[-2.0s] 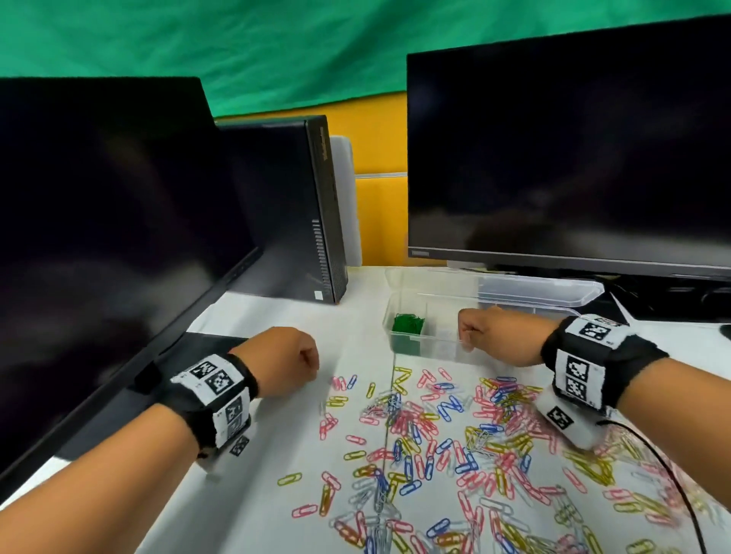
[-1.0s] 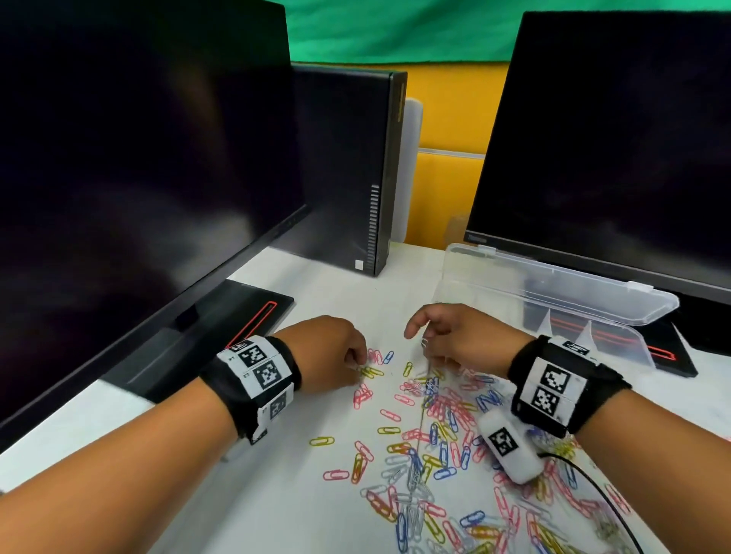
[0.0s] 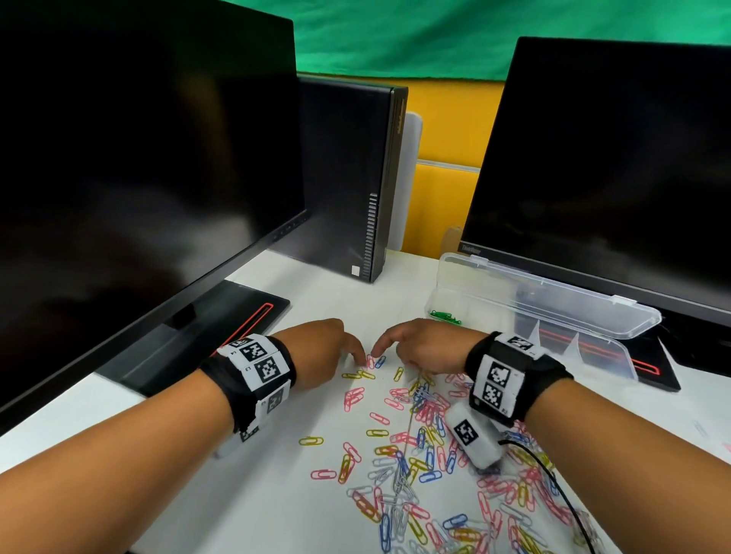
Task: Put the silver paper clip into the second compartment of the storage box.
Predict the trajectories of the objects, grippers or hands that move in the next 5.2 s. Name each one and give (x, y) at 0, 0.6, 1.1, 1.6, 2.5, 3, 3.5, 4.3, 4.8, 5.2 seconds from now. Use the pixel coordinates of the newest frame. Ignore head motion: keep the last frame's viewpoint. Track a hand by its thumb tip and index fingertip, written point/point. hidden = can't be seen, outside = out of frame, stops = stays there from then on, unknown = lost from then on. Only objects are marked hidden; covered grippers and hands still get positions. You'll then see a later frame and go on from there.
bunch of silver paper clips: hidden hidden hidden (411, 368) (424, 353) (431, 366) (449, 345) (475, 315) hidden hidden
left hand: (334, 354)/(367, 365) (345, 361)/(358, 366) (343, 362)/(363, 363) (345, 360)/(344, 362) (345, 361)/(336, 357) (335, 350)/(328, 354) (332, 351)/(319, 359) (408, 400)/(389, 396) (423, 320)/(418, 330) (477, 315)/(482, 307)
right hand: (402, 352)/(375, 360) (408, 378)/(410, 375) (415, 353)/(404, 351) (397, 392)/(407, 390) (395, 365)/(413, 377) (410, 355)/(402, 361) (413, 335)/(398, 346) (480, 304)/(474, 313) (516, 307)/(487, 304) (503, 383)/(483, 384)

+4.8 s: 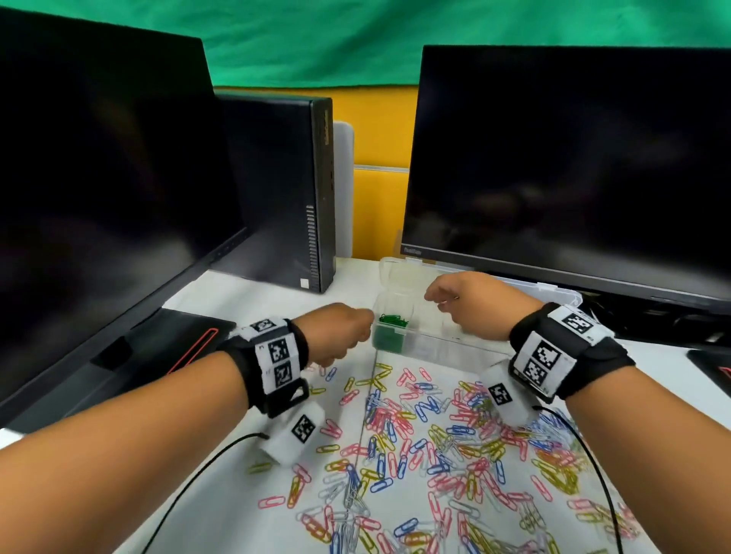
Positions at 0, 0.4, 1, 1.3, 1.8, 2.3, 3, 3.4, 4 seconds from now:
left hand: (366, 327)/(361, 338) (421, 316)/(427, 306) (381, 389)/(384, 388) (360, 389)/(366, 388) (388, 402)/(396, 399) (369, 378)/(383, 383) (373, 347)/(359, 369) (395, 387)/(398, 392) (400, 385)/(403, 386)
right hand: (454, 304)/(428, 304) (450, 379)/(433, 382) (443, 378)/(442, 377) (434, 372)/(440, 382) (428, 382)/(423, 384) (420, 389)/(416, 387) (433, 381)/(443, 382) (430, 380)/(409, 382) (435, 377)/(416, 379)

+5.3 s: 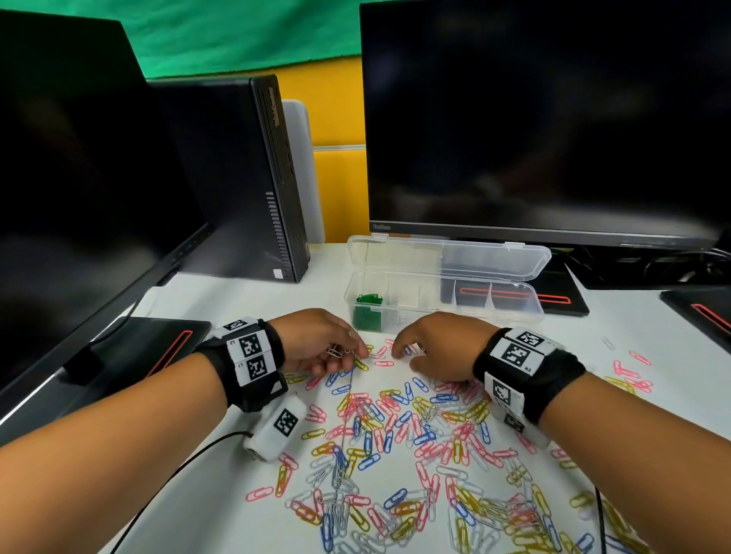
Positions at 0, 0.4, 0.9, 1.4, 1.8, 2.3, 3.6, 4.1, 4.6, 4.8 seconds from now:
bunch of silver paper clips: (410, 350) (413, 347) (421, 357) (409, 330) (400, 311) (389, 288) hidden hidden hidden hidden
left hand: (351, 349)/(362, 358) (375, 352)/(373, 352) (394, 286)/(383, 300) (386, 278)/(402, 272) (367, 306)/(368, 312) (367, 309)/(367, 313) (362, 318)/(381, 325) (371, 393)/(394, 393) (431, 402)/(453, 397) (429, 401)/(435, 400)
right hand: (406, 357)/(389, 352) (405, 362)/(392, 356) (418, 372)/(413, 367) (425, 370)/(421, 370) (420, 380)/(423, 373) (392, 294)/(382, 285) (456, 368)/(444, 382) (454, 400)/(439, 400) (463, 385)/(471, 387) (483, 388)/(466, 375)

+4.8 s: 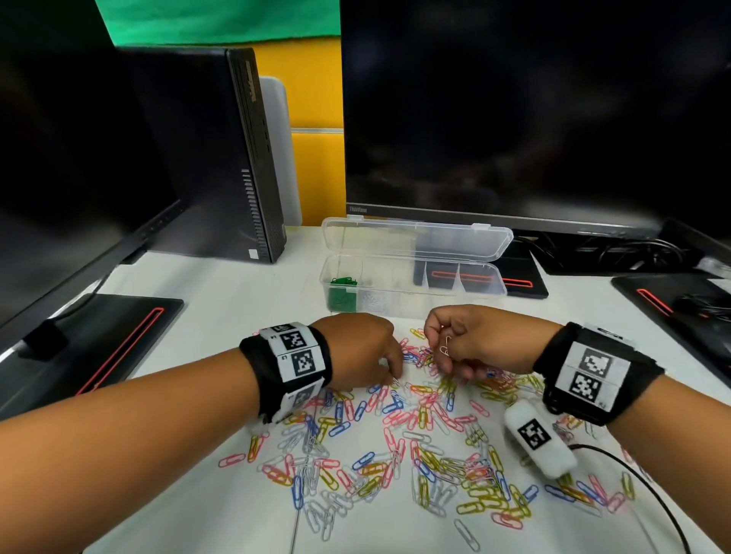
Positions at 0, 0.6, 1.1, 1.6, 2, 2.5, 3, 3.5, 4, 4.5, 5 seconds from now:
bunch of silver paper clips: (444, 345) (409, 366) (420, 335) (412, 374) (409, 293) hidden hidden hidden hidden hidden hidden
bunch of silver paper clips: (384, 363) (349, 327) (364, 349) (364, 358) (359, 266) hidden hidden hidden hidden hidden hidden
left hand: (398, 374)/(405, 373) (346, 325)/(349, 339) (380, 367)/(384, 368) (370, 361)/(369, 367) (372, 243)/(373, 253) (338, 287)/(353, 288) (321, 388)/(310, 374) (289, 362)/(316, 362) (326, 383)/(331, 378) (319, 371)/(325, 373) (322, 369)/(322, 366)
right hand: (448, 359)/(433, 348) (410, 382)/(407, 385) (421, 352)/(408, 349) (412, 387)/(409, 386) (397, 307)/(407, 304) (377, 274)/(358, 268) (332, 382)/(325, 371) (337, 350)/(340, 365) (324, 390)/(345, 366) (325, 392)/(346, 369) (327, 406)/(329, 400)

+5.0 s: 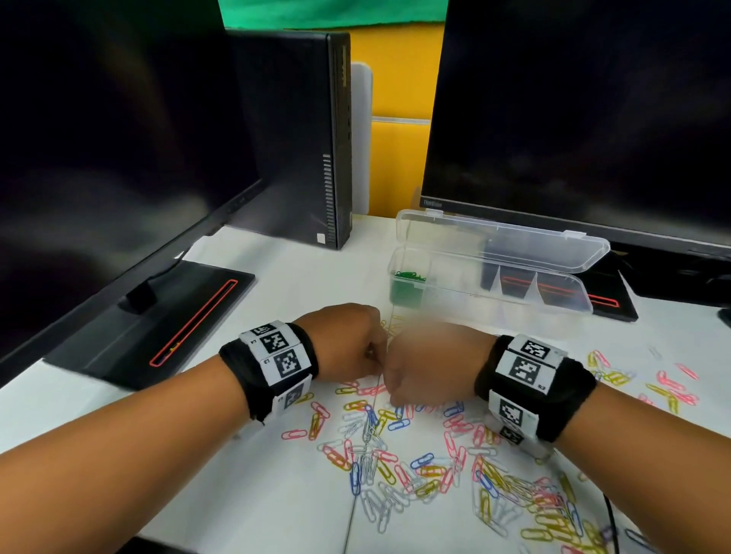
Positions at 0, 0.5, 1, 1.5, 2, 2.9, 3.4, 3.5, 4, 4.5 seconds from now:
bunch of silver paper clips: hidden hidden hidden (337, 408) (325, 392) (299, 359) (312, 390) (315, 395) (306, 415) hidden
bunch of silver paper clips: hidden hidden hidden (456, 390) (459, 381) (461, 335) (434, 363) (429, 368) (405, 393) (380, 416)
left hand: (384, 362)/(383, 359) (370, 338)/(369, 340) (323, 389)/(341, 394) (352, 423)/(359, 410) (350, 418)/(344, 413) (303, 351)/(305, 345) (325, 419)/(326, 405) (322, 421)/(331, 415) (326, 424)/(324, 420) (322, 428)/(314, 421)
right hand: (388, 400)/(390, 393) (432, 342)/(434, 336) (462, 378)/(443, 389) (440, 401)/(437, 398) (446, 383)/(446, 390) (462, 361)/(444, 345) (368, 412)/(375, 402) (379, 407)/(381, 394) (394, 404)/(390, 401) (373, 424)/(369, 425)

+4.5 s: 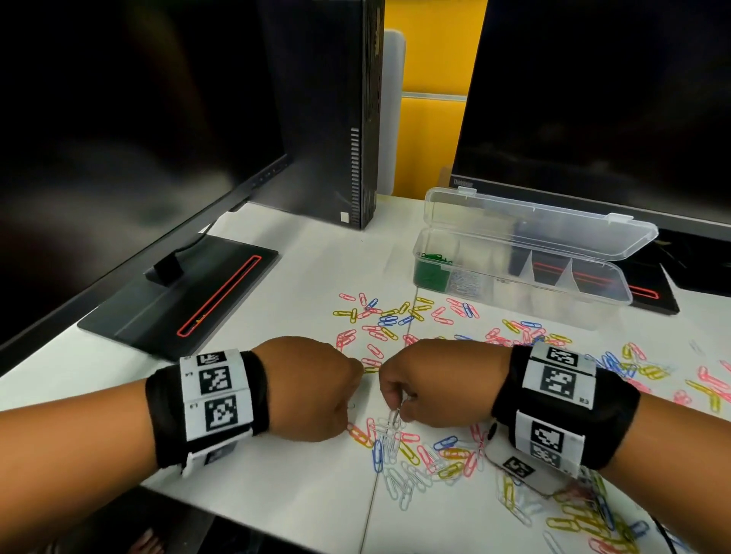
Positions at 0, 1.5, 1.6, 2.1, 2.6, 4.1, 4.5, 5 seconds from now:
bunch of silver paper clips: hidden hidden hidden hidden hidden (484, 328) (463, 320) (435, 309)
left hand: (345, 404)/(337, 397) (475, 226)/(479, 229) (481, 224)/(483, 227) (501, 264)/(514, 267) (486, 331)/(483, 334) (495, 343)/(497, 322) (496, 345)/(494, 340) (482, 330)/(471, 332)
right hand: (396, 404)/(392, 404) (540, 275)/(523, 280) (563, 306)/(542, 314) (547, 344)/(516, 338) (536, 345)/(504, 339) (515, 345)/(525, 346) (524, 353)/(504, 351) (527, 336)/(525, 342)

